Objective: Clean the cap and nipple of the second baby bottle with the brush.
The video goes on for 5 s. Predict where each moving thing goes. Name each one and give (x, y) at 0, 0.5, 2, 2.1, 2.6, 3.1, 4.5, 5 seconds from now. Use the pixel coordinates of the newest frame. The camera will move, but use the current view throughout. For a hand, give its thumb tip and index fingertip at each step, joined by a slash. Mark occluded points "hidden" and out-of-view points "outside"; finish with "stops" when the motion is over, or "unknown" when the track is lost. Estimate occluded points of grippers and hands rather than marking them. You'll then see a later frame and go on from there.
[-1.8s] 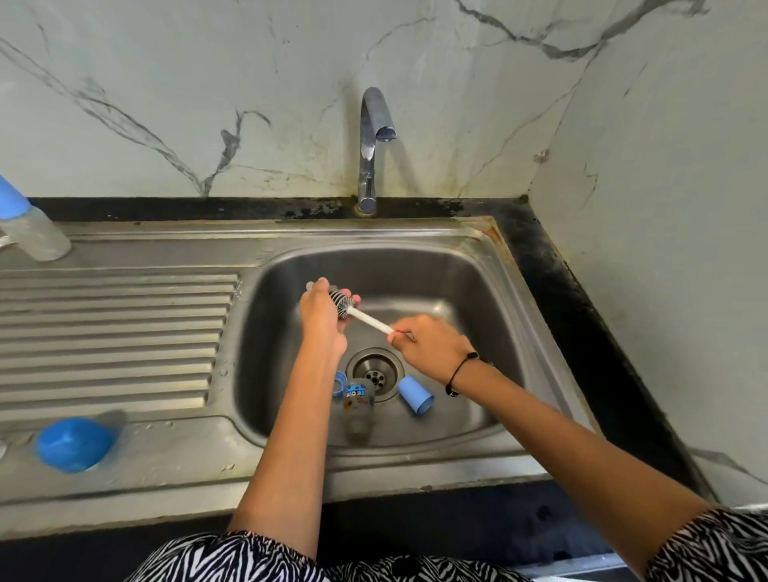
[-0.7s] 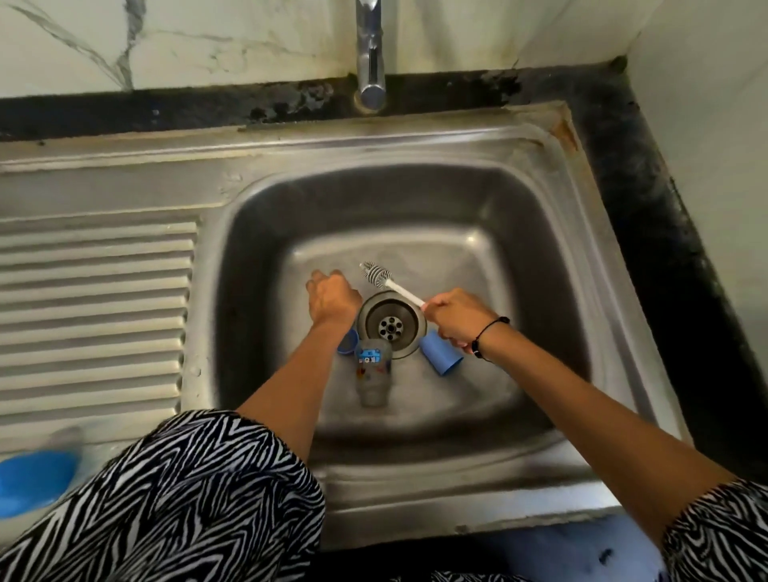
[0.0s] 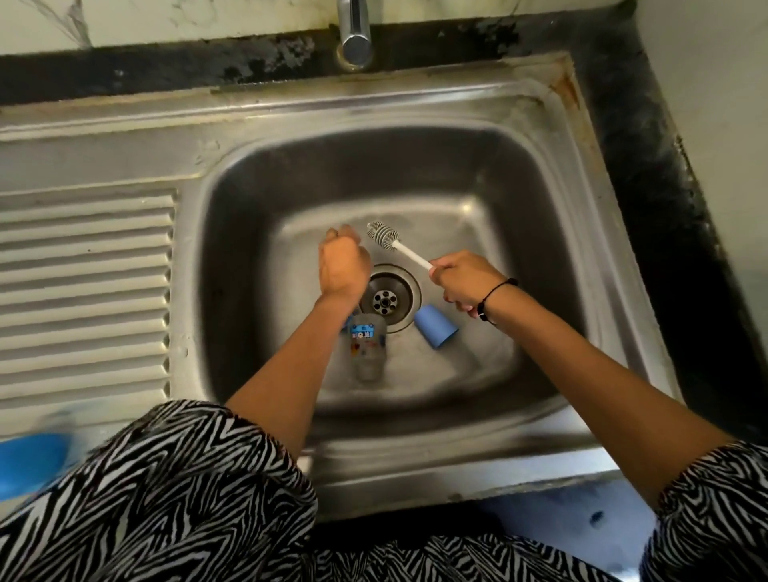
white and grey bottle brush: (422, 262) (451, 271) (390, 291) (385, 314) (375, 286) (391, 256) (365, 256) (377, 245)
light blue bottle cap: (436, 325) hidden (298, 257) (287, 274) (289, 246) (299, 229) (289, 199) (297, 198)
left hand: (350, 247)/(352, 236) (453, 316)/(427, 293) (300, 210)/(296, 198) (286, 215)/(292, 209) (281, 207)/(296, 189) (270, 198)/(300, 184) (265, 180)/(304, 159) (262, 171)/(300, 154)
right hand: (435, 266)/(421, 273) (465, 276)/(448, 279) (407, 262)/(445, 314) (397, 290)/(446, 350) (396, 274)/(415, 293) (390, 255)/(431, 267) (377, 261)/(409, 280) (384, 249)/(420, 267)

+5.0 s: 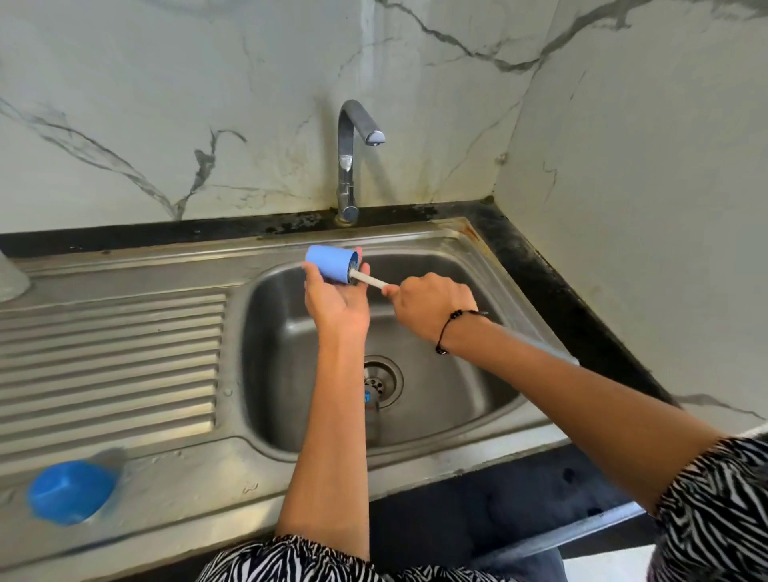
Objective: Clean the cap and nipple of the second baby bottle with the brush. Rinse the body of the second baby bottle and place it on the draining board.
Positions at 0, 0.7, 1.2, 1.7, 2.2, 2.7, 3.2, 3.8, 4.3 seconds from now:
white and grey bottle brush: (379, 284) (374, 312) (375, 300) (396, 318) (414, 340) (417, 345) (421, 335) (526, 276) (553, 280)
light blue bottle cap: (332, 264) (324, 278) (325, 278) (345, 300) (351, 334) (377, 343) (374, 334) (371, 343) (371, 343)
left hand: (311, 254)/(327, 252) (315, 251)/(326, 254) (311, 264)/(321, 261) (357, 284)/(352, 289) (371, 326)/(356, 332) (387, 339)/(361, 337) (380, 326)/(364, 326) (476, 292)/(479, 290) (519, 268)/(524, 267)
right hand: (385, 281)/(405, 301) (382, 309)/(398, 329) (382, 296)/(392, 318) (399, 313)/(421, 331) (422, 337)/(426, 340) (421, 342)/(424, 344) (428, 335)/(428, 334) (543, 298)/(536, 282) (568, 296)/(559, 282)

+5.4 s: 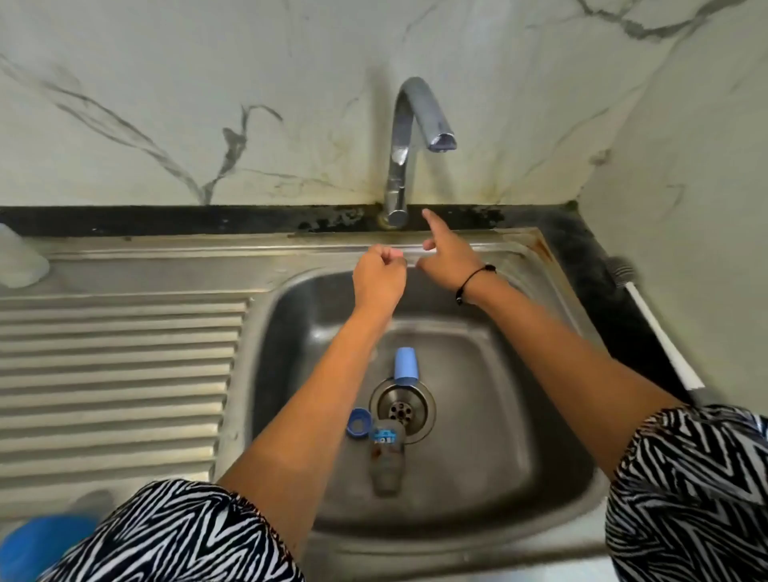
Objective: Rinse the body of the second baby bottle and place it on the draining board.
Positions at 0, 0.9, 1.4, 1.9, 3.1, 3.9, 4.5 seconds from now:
clear printed baby bottle body: (386, 454) (386, 454) (386, 459) (416, 404) (404, 232) (412, 216) (422, 245)
chrome tap lever: (397, 200) (373, 217) stops
left hand: (395, 256)/(404, 255) (382, 283)/(392, 279) (398, 429)/(392, 398) (430, 381)/(417, 379) (405, 234)/(413, 232) (403, 214)/(423, 218) (413, 193)/(433, 208)
right hand: (419, 259)/(423, 206) (408, 263)/(374, 209) (411, 390)/(397, 386) (417, 366)/(412, 372) (392, 248)/(399, 218) (401, 211)/(420, 211) (405, 176)/(403, 203)

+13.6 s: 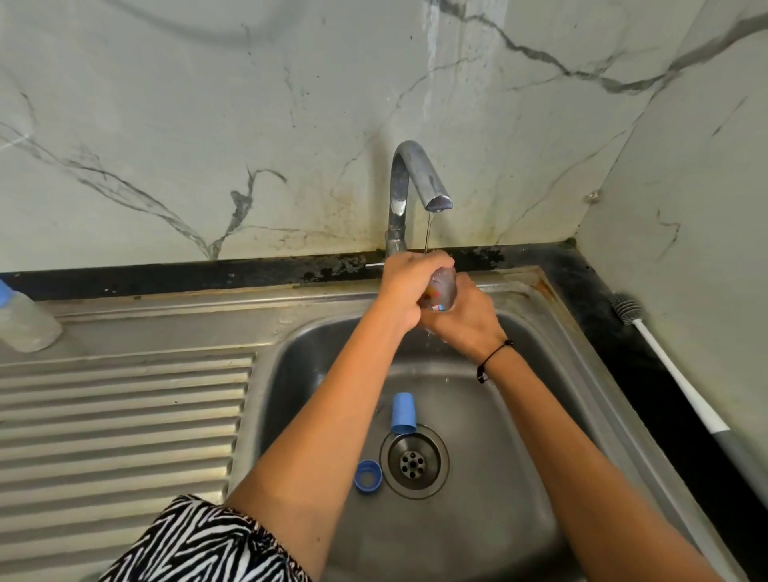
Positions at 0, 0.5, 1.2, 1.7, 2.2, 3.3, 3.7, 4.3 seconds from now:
clear printed baby bottle body: (439, 289) (434, 291) (438, 297) (434, 289) (429, 297) (417, 296) (417, 289) (415, 285)
left hand: (443, 261)/(441, 265) (436, 256)/(436, 262) (447, 261)/(440, 263) (416, 253)/(433, 251) (406, 260)/(423, 248) (391, 310)/(398, 299) (385, 313)/(392, 303) (381, 320)/(388, 311)
right hand: (412, 307)/(433, 287) (412, 318)/(434, 291) (409, 320)/(442, 276) (438, 283)/(433, 291) (409, 300)/(422, 268) (405, 298)/(422, 267) stops

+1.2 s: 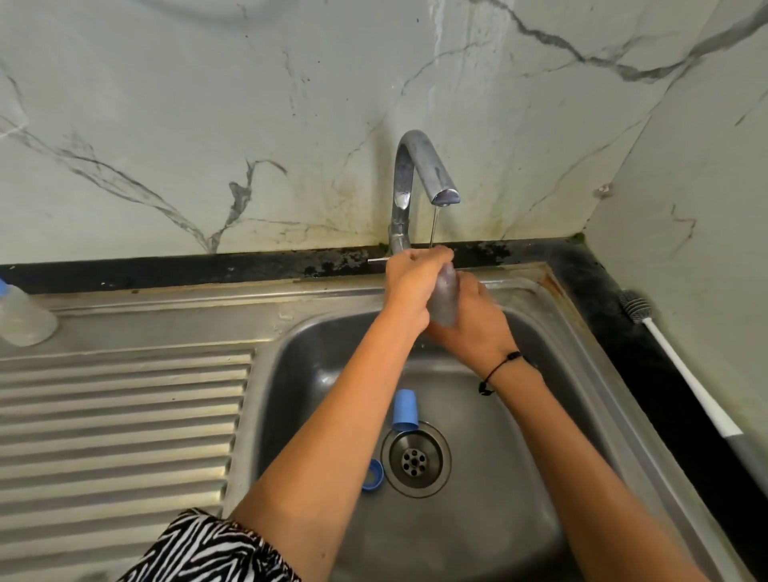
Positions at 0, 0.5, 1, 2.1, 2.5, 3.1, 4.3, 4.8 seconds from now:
clear printed baby bottle body: (443, 294) (439, 285) (434, 294) (421, 293) (421, 286) (419, 282) (422, 301) (442, 298)
left hand: (454, 257)/(446, 258) (421, 249)/(439, 246) (410, 255)/(429, 244) (394, 307)/(401, 295) (388, 310)/(395, 299) (384, 316)/(391, 308) (384, 288)/(400, 287) (417, 282)/(436, 276)
right hand: (413, 318)/(447, 272) (444, 280)/(438, 288) (413, 298)/(428, 264) (409, 294)/(427, 263) (407, 297)/(427, 263) (403, 295)/(426, 259) (432, 285)/(402, 316) (447, 284)/(417, 306)

